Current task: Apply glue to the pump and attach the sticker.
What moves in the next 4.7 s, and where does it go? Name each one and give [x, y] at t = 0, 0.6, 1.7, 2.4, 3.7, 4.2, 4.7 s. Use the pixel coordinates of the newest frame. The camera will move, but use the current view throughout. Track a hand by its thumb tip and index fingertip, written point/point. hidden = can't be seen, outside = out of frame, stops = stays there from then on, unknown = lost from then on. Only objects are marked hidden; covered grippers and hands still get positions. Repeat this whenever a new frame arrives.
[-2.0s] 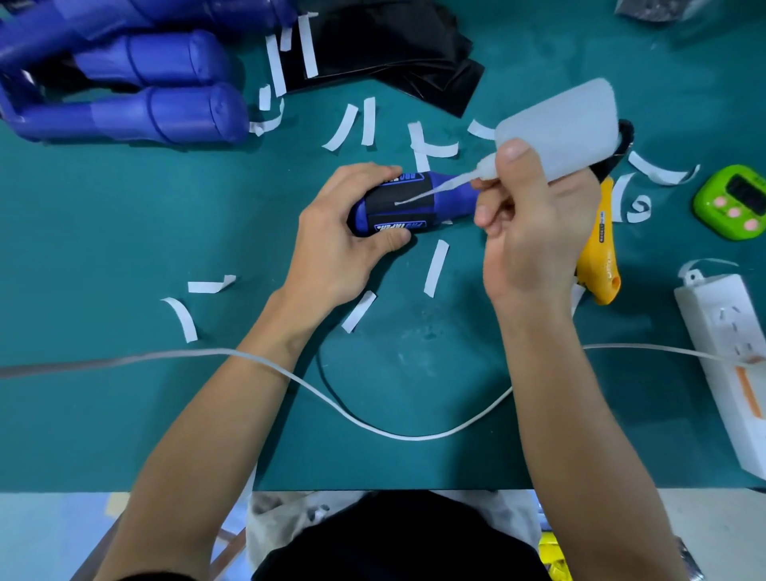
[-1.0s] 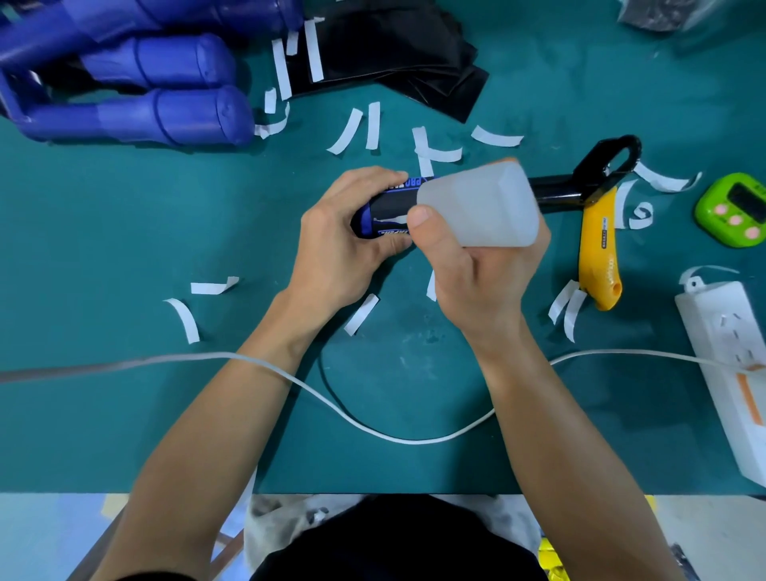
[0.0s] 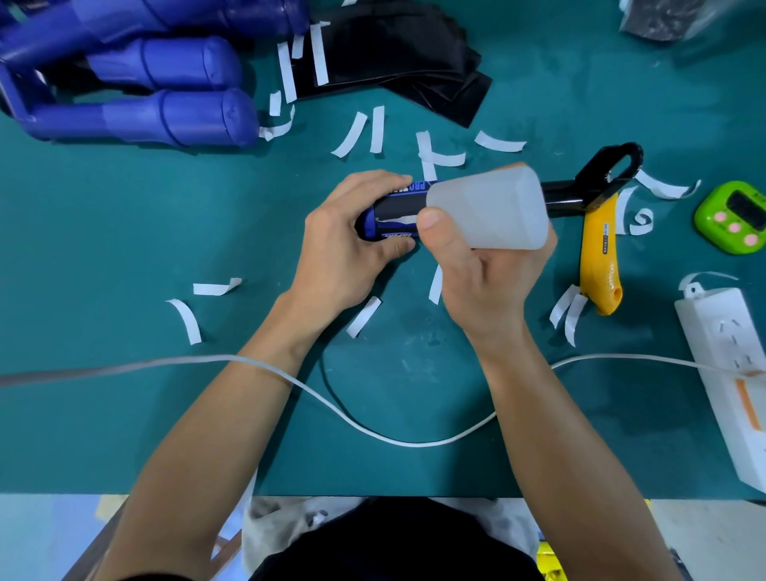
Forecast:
translucent glue bottle: [488, 210] [475, 210] [483, 208] [494, 201] [527, 194] [546, 189] [559, 184]
blue pump with black base and label: [416, 205] [408, 208] [414, 207] [421, 206] [445, 204] [458, 206] [465, 206]
right hand: [436, 205]/[449, 204] [426, 208]/[440, 215] [432, 206]/[444, 203] [442, 200]/[452, 200] [476, 191]/[485, 194] [489, 186]/[505, 193] [492, 185]/[532, 195]

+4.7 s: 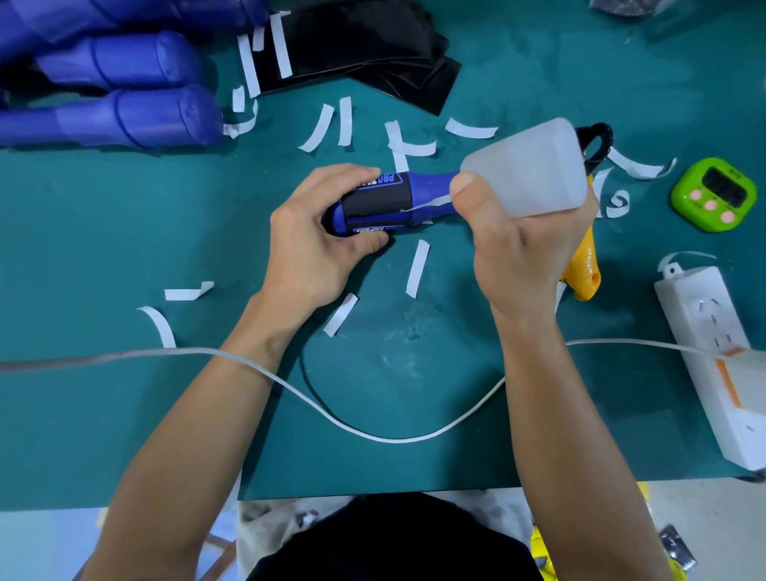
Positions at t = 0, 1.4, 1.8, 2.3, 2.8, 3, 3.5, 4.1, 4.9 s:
translucent glue bottle: [524, 169] [618, 67] [442, 88] [468, 89] [497, 90] stops
blue pump with black base and label: [438, 196] [456, 193] [457, 198] [446, 207] stops
left hand: [380, 239]/[366, 177] [382, 236]/[369, 178] [379, 235]/[371, 178] [375, 241]/[374, 183] [374, 242]/[375, 183] [374, 235]/[375, 182] [380, 219]/[371, 181] [372, 221]/[366, 180] [371, 219]/[371, 178]
right hand: [458, 173]/[496, 182] [529, 108]/[528, 87] [504, 82]/[481, 37] unknown

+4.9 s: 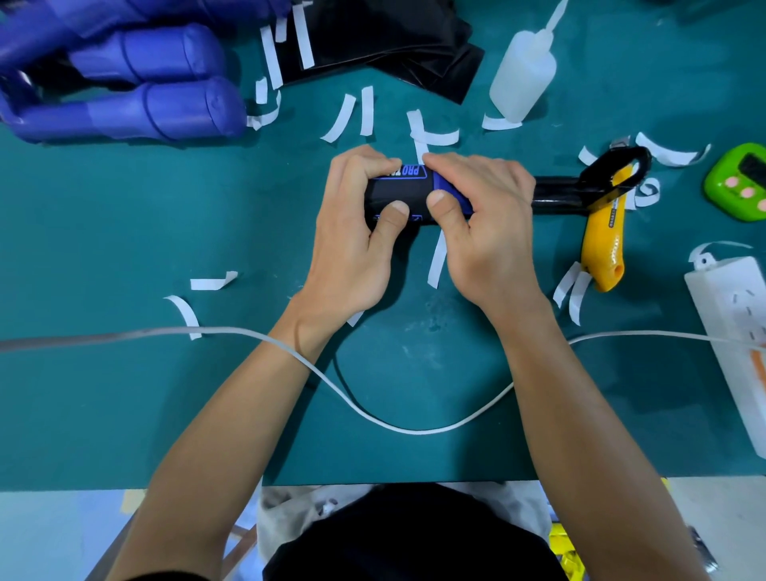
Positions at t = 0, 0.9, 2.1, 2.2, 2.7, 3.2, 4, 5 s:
left hand: [392, 208]/[392, 168] [389, 210]/[394, 171] [381, 215]/[390, 168] [379, 214]/[391, 167] [374, 210]/[393, 167] [370, 216]/[382, 160] [368, 185]/[376, 155] [391, 232]/[387, 155]
right hand: [442, 191]/[435, 163] [437, 193]/[434, 164] [418, 197]/[428, 164] [418, 198]/[428, 165] [419, 196]/[427, 164] [419, 198]/[428, 165] [418, 187]/[426, 168] [490, 197]/[461, 156]

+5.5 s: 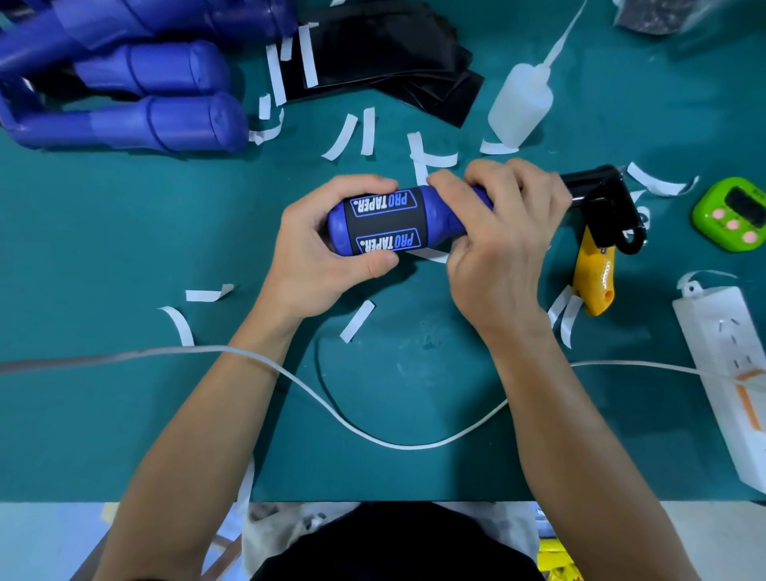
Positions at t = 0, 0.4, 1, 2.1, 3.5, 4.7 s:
blue pump with black base and label: [457, 212] [454, 219] [434, 236] [425, 236] stops
left hand: [397, 252]/[387, 188] [391, 245]/[377, 185] [392, 233]/[358, 161] [344, 189]/[340, 158] [316, 174]/[319, 137] [328, 179]/[338, 150]
right hand: [483, 205]/[449, 174] [469, 224]/[443, 166] [437, 253]/[429, 200] [432, 251]/[424, 191] [431, 253]/[419, 191] [431, 244]/[421, 185]

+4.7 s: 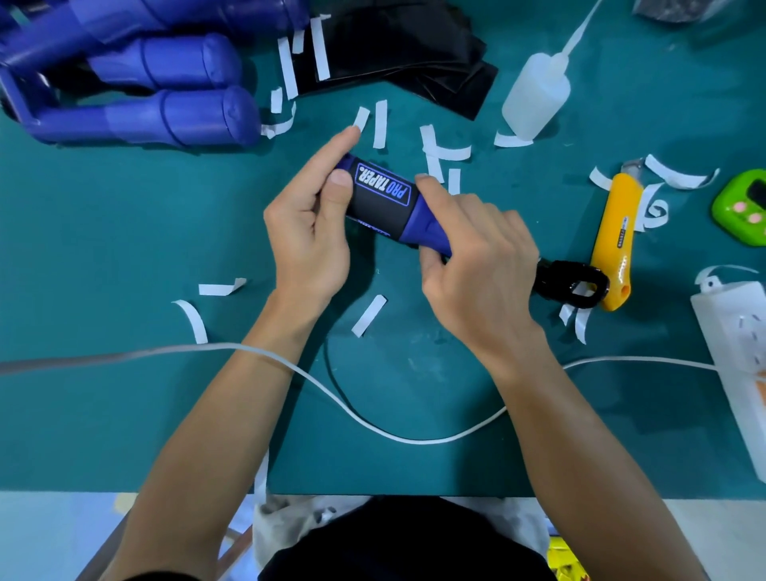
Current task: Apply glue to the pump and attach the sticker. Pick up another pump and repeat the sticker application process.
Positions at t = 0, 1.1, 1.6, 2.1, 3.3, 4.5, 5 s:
blue pump with black base and label: [439, 230] [451, 232] [441, 235] [454, 234] [427, 257] [499, 232] outside
left hand: [340, 172]/[350, 143] [373, 190]/[354, 134] [331, 180]/[342, 152] [407, 218]/[371, 140] [337, 168]/[357, 185] [382, 278]/[394, 193] outside
right hand: [444, 238]/[434, 178] [443, 242]/[448, 168] [438, 239]/[439, 174] [426, 241]/[449, 175] [437, 284]/[421, 204] [527, 253]/[493, 209] outside

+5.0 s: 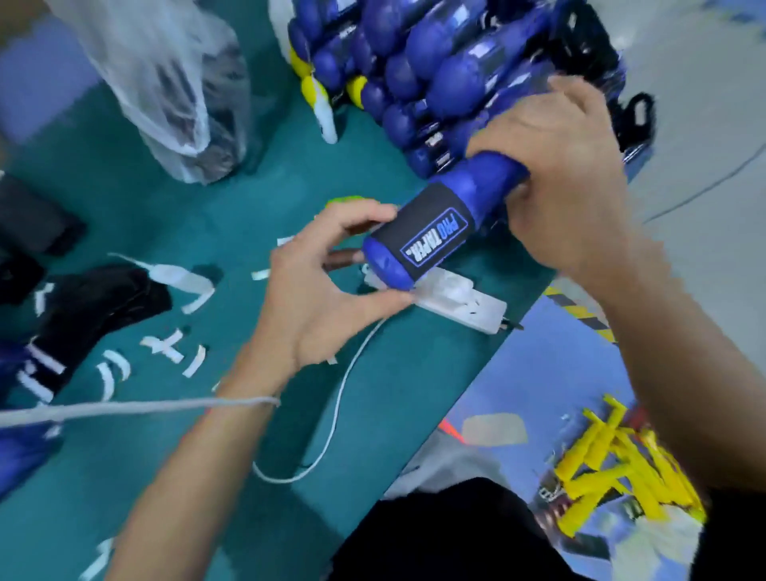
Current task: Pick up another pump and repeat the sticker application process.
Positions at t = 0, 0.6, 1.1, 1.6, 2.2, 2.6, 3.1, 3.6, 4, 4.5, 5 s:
blue pump with black base and label: [491, 177] [619, 120] [614, 130] [608, 132] [512, 165] hidden hidden hidden hidden hidden hidden
blue pump with blue base: [14, 461] [14, 461] [14, 461] [14, 461] [14, 461] [14, 461] [27, 482] [196, 381] [206, 372] [230, 329] [260, 313]
left hand: [407, 298]/[394, 215] [561, 186]/[570, 145] [568, 192]/[568, 146] [470, 158]/[477, 118] [220, 279]/[226, 272] [43, 415]/[47, 411] outside [143, 425]/[111, 413] [163, 398]/[118, 379] [103, 424]/[92, 408] [156, 416]/[118, 388]
right hand: [519, 182]/[477, 156] [598, 128]/[592, 105] [618, 156]/[618, 119] [625, 134]/[637, 100] [279, 255]/[260, 257] [76, 380]/[60, 373] [28, 461]/outside [194, 360]/[148, 343] [196, 370]/[156, 336] [121, 413]/[98, 374] [166, 400]/[129, 367]

